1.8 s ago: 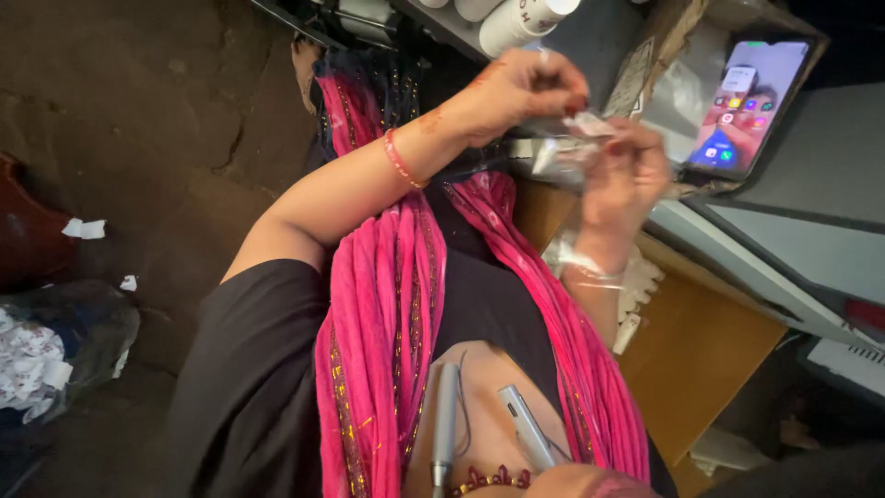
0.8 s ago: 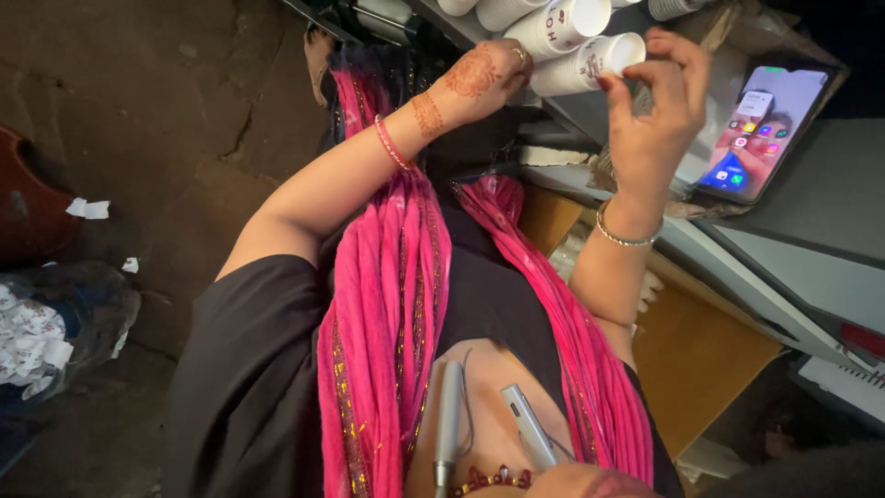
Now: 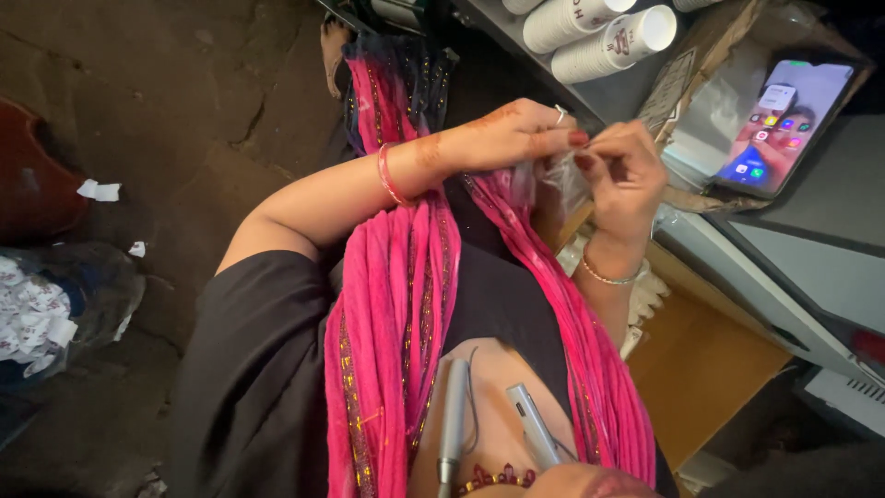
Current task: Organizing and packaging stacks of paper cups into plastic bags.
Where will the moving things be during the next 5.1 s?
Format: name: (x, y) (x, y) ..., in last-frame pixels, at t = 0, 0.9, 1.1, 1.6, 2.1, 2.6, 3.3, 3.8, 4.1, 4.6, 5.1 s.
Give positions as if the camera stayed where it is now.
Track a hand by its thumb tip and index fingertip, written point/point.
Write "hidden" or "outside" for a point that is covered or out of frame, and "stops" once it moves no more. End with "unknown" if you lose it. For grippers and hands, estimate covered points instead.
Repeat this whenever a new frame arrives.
clear plastic bag: (556, 183) (615, 125) (558, 129) (587, 186) (622, 273) hidden hidden hidden hidden hidden hidden
stack of white paper cups: (613, 46) (593, 93) (558, 124) (581, 203) (625, 275) hidden hidden hidden hidden hidden hidden
stack of white paper cups: (575, 17) (575, 17) (575, 17) (575, 17) (575, 17) (565, 34) (601, 103) (614, 98) (561, 87) (590, 94) (604, 97)
small stack of paper cups: hidden hidden hidden hidden hidden hidden hidden hidden (659, 49) (632, 55) (632, 55)
left hand: (574, 144)/(557, 162) (553, 77)/(554, 75) (530, 84)/(533, 79) (598, 155)/(603, 139) (554, 138)/(547, 135) (531, 71)/(530, 38) (577, 126)/(580, 92) (579, 125)/(578, 80) (560, 74)/(566, 90) (559, 55)/(554, 112) (564, 123)/(569, 83)
right hand: (578, 158)/(582, 155) (625, 75)/(612, 75) (589, 79)/(591, 80) (661, 147)/(660, 141) (635, 241)/(643, 236) (582, 48)/(602, 17) (627, 117)/(680, 75) (626, 124)/(665, 70) (661, 70)/(715, 36) (638, 102)/(648, 59) (602, 124)/(641, 69)

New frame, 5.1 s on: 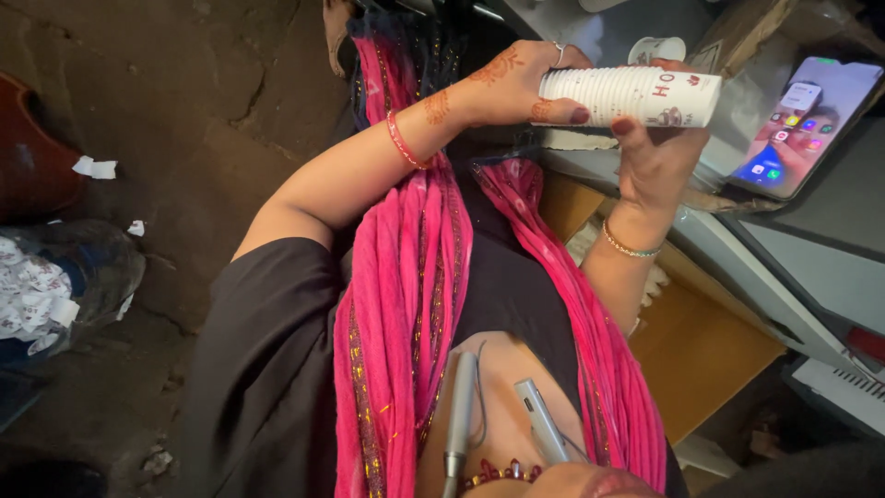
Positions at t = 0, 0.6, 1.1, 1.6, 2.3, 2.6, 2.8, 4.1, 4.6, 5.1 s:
stack of white paper cups: (626, 98) (577, 75) (634, 103) (670, 110) (682, 94) (621, 63) (612, 65) (556, 1) stops
stack of white paper cups: hidden hidden hidden hidden hidden hidden hidden hidden (625, 71) (650, 65)
left hand: (581, 123)/(588, 79) (573, 87)/(572, 67) (594, 68)/(589, 107) (590, 131)/(602, 81) (566, 129)/(579, 64) (571, 82)/(571, 43) (532, 29)/(534, 23) (506, 50)/(510, 50) (512, 66)/(510, 63) (508, 63)/(501, 64)
right hand: (623, 128)/(666, 69) (683, 73)/(753, 40) (645, 127)/(668, 64) (670, 130)/(735, 73) (680, 107)/(743, 62) (588, 85)/(643, 38) (573, 87)/(626, 39) outside (625, 87)/(666, 40) (580, 80)/(634, 35)

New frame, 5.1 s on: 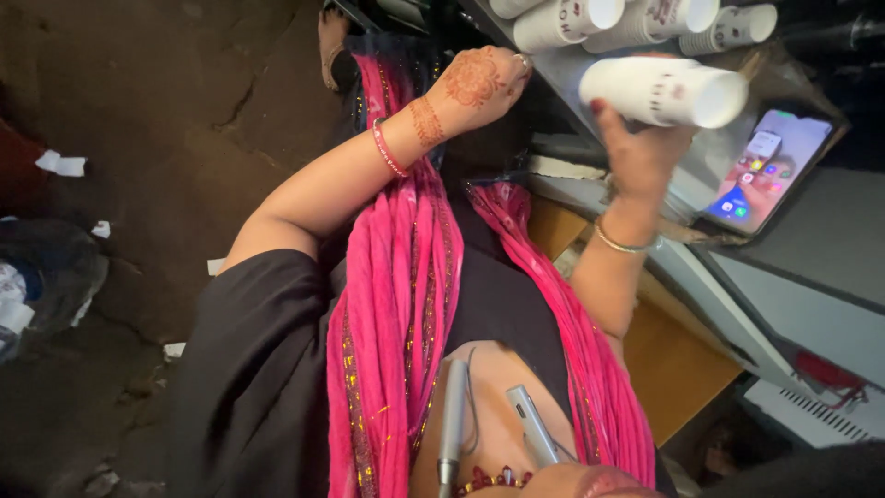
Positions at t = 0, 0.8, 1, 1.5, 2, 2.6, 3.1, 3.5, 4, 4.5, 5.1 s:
stack of white paper cups: (661, 91) (575, 38) (565, 38) (580, 30) (614, 99) (630, 80) (563, 22) stops
short stack of paper cups: hidden hidden hidden hidden (744, 40) (744, 40) (710, 61) (679, 81) (635, 93) (620, 45) (620, 45)
stack of white paper cups: hidden hidden hidden hidden hidden hidden hidden hidden hidden (690, 91) (614, 76)
left hand: (523, 80)/(516, 80) (557, 58)/(538, 71) (559, 64)/(540, 76) (568, 61)/(551, 77) (532, 87)/(512, 93) (548, 88)/(530, 98) (534, 92)/(518, 102) (532, 97)/(514, 108) (541, 111)/(521, 113) (532, 106)/(542, 101) (545, 100)/(588, 79)
right hand: (592, 101)/(644, 63) (575, 62)/(616, 28) (575, 65)/(620, 26) (578, 59)/(624, 22) (591, 113)/(663, 70) (567, 98)/(606, 81) (739, 73)/(754, 70) (685, 76)/(722, 63) (609, 101)/(647, 80) (652, 107)/(728, 77) (605, 94)/(660, 56)

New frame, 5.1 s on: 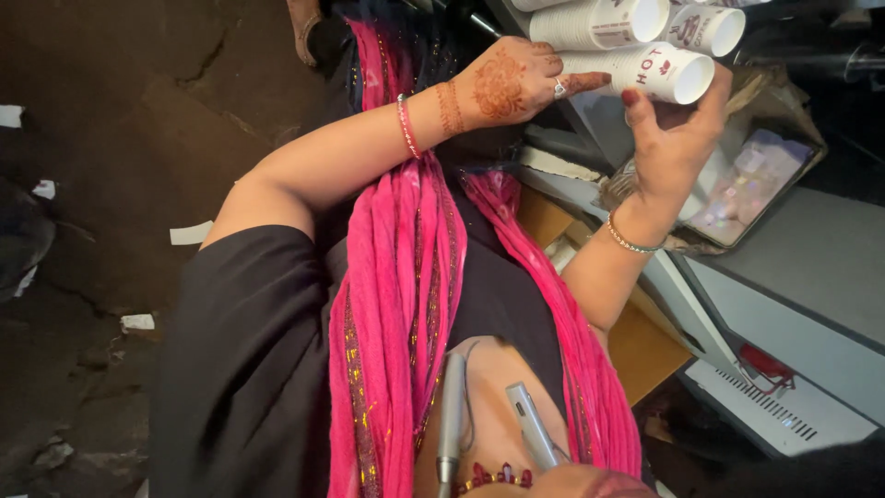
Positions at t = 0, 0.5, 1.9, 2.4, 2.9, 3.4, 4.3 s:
stack of white paper cups: (636, 73) (636, 70) (594, 70) (644, 102) (642, 112) (679, 127) (704, 143)
left hand: (561, 89)/(609, 73) (565, 88)/(604, 75) (578, 102)/(579, 54) (597, 123)/(593, 63) (608, 135)/(619, 66) (619, 147)/(642, 73) (625, 160)/(657, 80)
right hand: (626, 91)/(685, 58) (623, 86)/(681, 62) (548, 104)/(572, 80) (668, 134)/(692, 84) (658, 146)/(692, 89) (670, 164)/(721, 101) (695, 178)/(751, 119)

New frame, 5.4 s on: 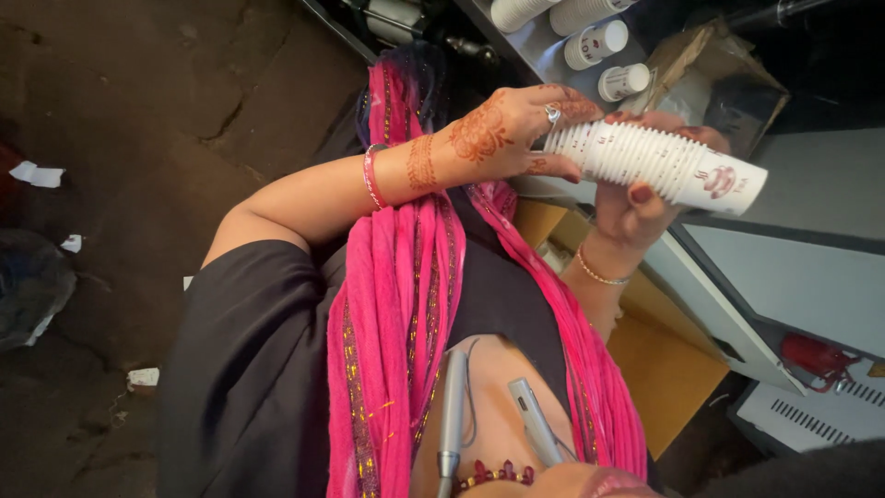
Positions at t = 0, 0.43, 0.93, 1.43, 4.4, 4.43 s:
stack of white paper cups: (653, 162) (672, 167) (605, 122) (556, 110) hidden hidden
left hand: (574, 179)/(596, 106) (579, 169)/(597, 101) (520, 69)/(515, 53) (519, 85)/(517, 84) (471, 51)/(469, 48) (479, 52)/(475, 50)
right hand: (641, 187)/(703, 133) (654, 188)/(726, 144) (560, 130)/(615, 94) (518, 121)/(557, 87) unknown

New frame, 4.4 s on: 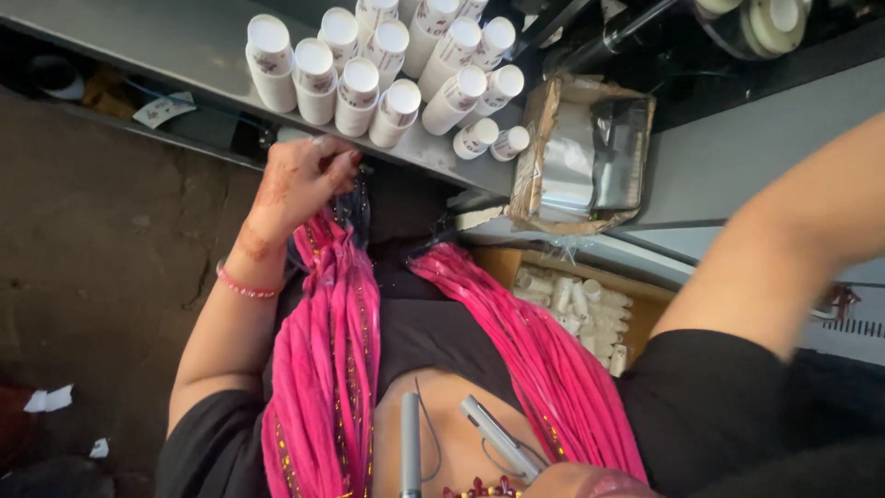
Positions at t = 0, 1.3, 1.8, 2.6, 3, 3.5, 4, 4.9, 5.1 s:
long stack of paper cups: hidden (441, 229) (435, 226) (446, 221) (427, 232) (426, 233) (435, 228) (456, 153) (454, 157)
left hand: (355, 154)/(354, 153) (437, 209)/(457, 237) (435, 204)/(459, 225) (438, 202)/(462, 225) (422, 199)/(446, 217) (420, 198)/(447, 219) (413, 256)/(434, 262) (434, 185)/(411, 155) (413, 190)/(402, 171)
right hand: (628, 94)/(637, 10) (456, 201)/(446, 161) (459, 210)/(452, 162) (474, 197)/(474, 154) (533, 154)/(564, 118) (515, 167)/(544, 127) (463, 207)/(463, 166) (427, 186)/(452, 132) (431, 183)/(450, 128)

